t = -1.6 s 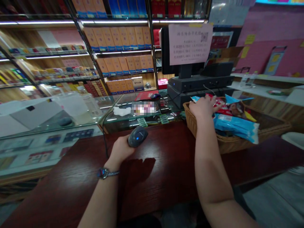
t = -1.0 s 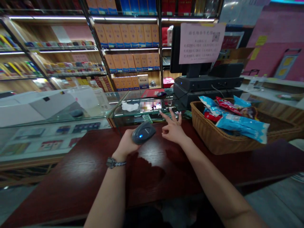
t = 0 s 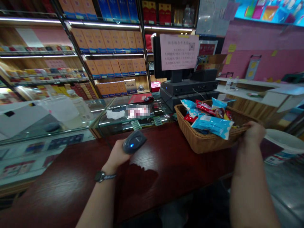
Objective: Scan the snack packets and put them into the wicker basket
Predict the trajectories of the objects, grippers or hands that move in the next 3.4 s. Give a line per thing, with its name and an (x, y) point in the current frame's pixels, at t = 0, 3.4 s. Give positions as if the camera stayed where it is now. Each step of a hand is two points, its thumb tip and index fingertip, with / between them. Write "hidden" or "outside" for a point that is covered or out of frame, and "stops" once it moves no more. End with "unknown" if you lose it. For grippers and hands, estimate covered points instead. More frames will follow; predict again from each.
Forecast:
handheld barcode scanner: (134, 142) (79, 146)
left hand: (137, 149)/(137, 144) (101, 140)/(101, 142)

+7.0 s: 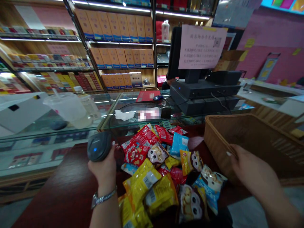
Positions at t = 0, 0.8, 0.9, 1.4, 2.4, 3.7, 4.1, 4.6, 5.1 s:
handheld barcode scanner: hidden (101, 146) (100, 147) (101, 147) (102, 146) (119, 143) (128, 144) (135, 155) (135, 157)
wicker basket: (257, 149) (228, 139) stops
small yellow snack packet: hidden hidden hidden hidden hidden (170, 131) (167, 133) (167, 133) (162, 130)
long yellow snack packet: (134, 212) (134, 212) (134, 212) (134, 212) (130, 227) (137, 193) stops
blue cartoon snack packet: (210, 186) (210, 186) (197, 181) (194, 165) (194, 182) stops
right hand: (232, 152)/(231, 148) (198, 203)/(185, 178) (200, 213)/(190, 185) (168, 165)/(171, 149) (146, 210)/(134, 182) (161, 147)/(157, 140) (167, 135)/(176, 125) (160, 136)/(169, 124) (160, 134)/(163, 124)

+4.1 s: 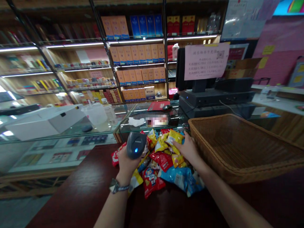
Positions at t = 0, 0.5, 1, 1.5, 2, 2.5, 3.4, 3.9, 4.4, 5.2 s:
handheld barcode scanner: (136, 145) (141, 155) (141, 157) (148, 158) (150, 158) (149, 153) (136, 138) (134, 136) (136, 136) (139, 135)
small yellow snack packet: (174, 139) (173, 139) (168, 135) (174, 122) (169, 129) (172, 127) (203, 127) (211, 148) stops
small yellow snack packet: (161, 144) (161, 144) (161, 144) (161, 144) (161, 144) (161, 144) (161, 144) (160, 143) (164, 128) (171, 117)
left hand: (141, 150)/(136, 151) (145, 158)/(141, 147) (146, 159)/(142, 152) (152, 163)/(150, 155) (153, 166)/(152, 162) (152, 163)/(154, 158) (136, 153)/(138, 149) (134, 150)/(139, 143) (137, 150)/(140, 144) (141, 150)/(145, 143)
right hand: (174, 140)/(184, 132) (167, 141)/(177, 131) (167, 139)/(170, 129) (175, 115)/(177, 112) (169, 124)/(170, 117) (171, 121)/(172, 115) (198, 118)/(201, 105) (160, 134)/(166, 136) (163, 128)/(164, 124) (173, 114)/(173, 112)

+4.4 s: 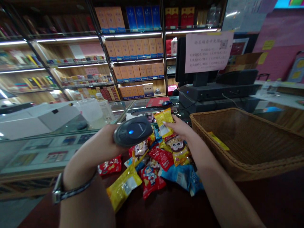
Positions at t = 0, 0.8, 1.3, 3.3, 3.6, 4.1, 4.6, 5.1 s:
handheld barcode scanner: (133, 132) (136, 131) (135, 130) (128, 127) (130, 127) (133, 126) (139, 131) (139, 131)
small yellow snack packet: (164, 123) (172, 110) (174, 109) (219, 138) stops
small yellow snack packet: (179, 149) (179, 149) (179, 149) (170, 124) (172, 125) (173, 122) (169, 125) (168, 124)
left hand: (134, 147)/(137, 141) (139, 147)/(143, 139) (139, 144)/(145, 137) (134, 146)/(139, 133) unknown
right hand: (163, 123)/(164, 119) (174, 108)/(173, 107) (175, 107)/(174, 105) (175, 111)/(170, 115) (172, 117)/(171, 116) (177, 110)/(173, 111) (173, 111)/(171, 120) (170, 110)/(169, 121)

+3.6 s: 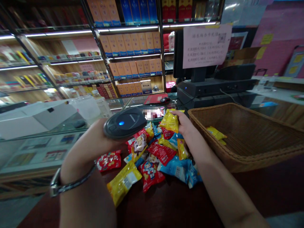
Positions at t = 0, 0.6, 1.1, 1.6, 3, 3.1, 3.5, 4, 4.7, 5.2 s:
handheld barcode scanner: (127, 123) (131, 122) (137, 127) (137, 127) (133, 129) (133, 129) (130, 128) (142, 133) stops
small yellow snack packet: (170, 120) (171, 118) (166, 121) (166, 119) (229, 143) (229, 143) (229, 143) (229, 143) (229, 143) hidden
small light blue snack packet: (175, 139) (175, 139) (175, 139) (175, 139) (176, 136) (175, 136) (175, 130) (172, 117) (186, 112) (199, 118)
right hand: (170, 113)/(169, 112) (175, 106)/(171, 108) (171, 107)/(169, 116) (168, 106)/(167, 117) (178, 136)/(176, 125) (179, 140)/(177, 128) (174, 126)/(179, 126) (175, 107)/(180, 117) (191, 103)/(192, 110) unknown

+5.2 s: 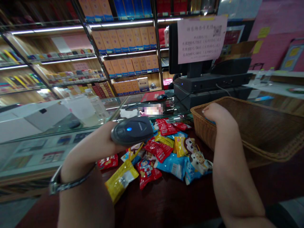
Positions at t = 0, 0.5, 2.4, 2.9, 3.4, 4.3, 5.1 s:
small light blue snack packet: (193, 113) (206, 118) (206, 118) (206, 118) (206, 118) (206, 118) hidden
small yellow snack packet: (185, 146) (184, 145) (174, 118) (191, 110) (214, 122) (220, 126) hidden
red snack packet: (181, 127) (181, 127) (181, 127) (181, 127) (181, 127) (176, 123) (180, 119)
left hand: (135, 146)/(144, 135) (136, 145)/(143, 136) (137, 142)/(144, 133) (137, 141)/(143, 129) (136, 143)/(143, 130) (135, 142)/(139, 130) (137, 143)/(142, 135)

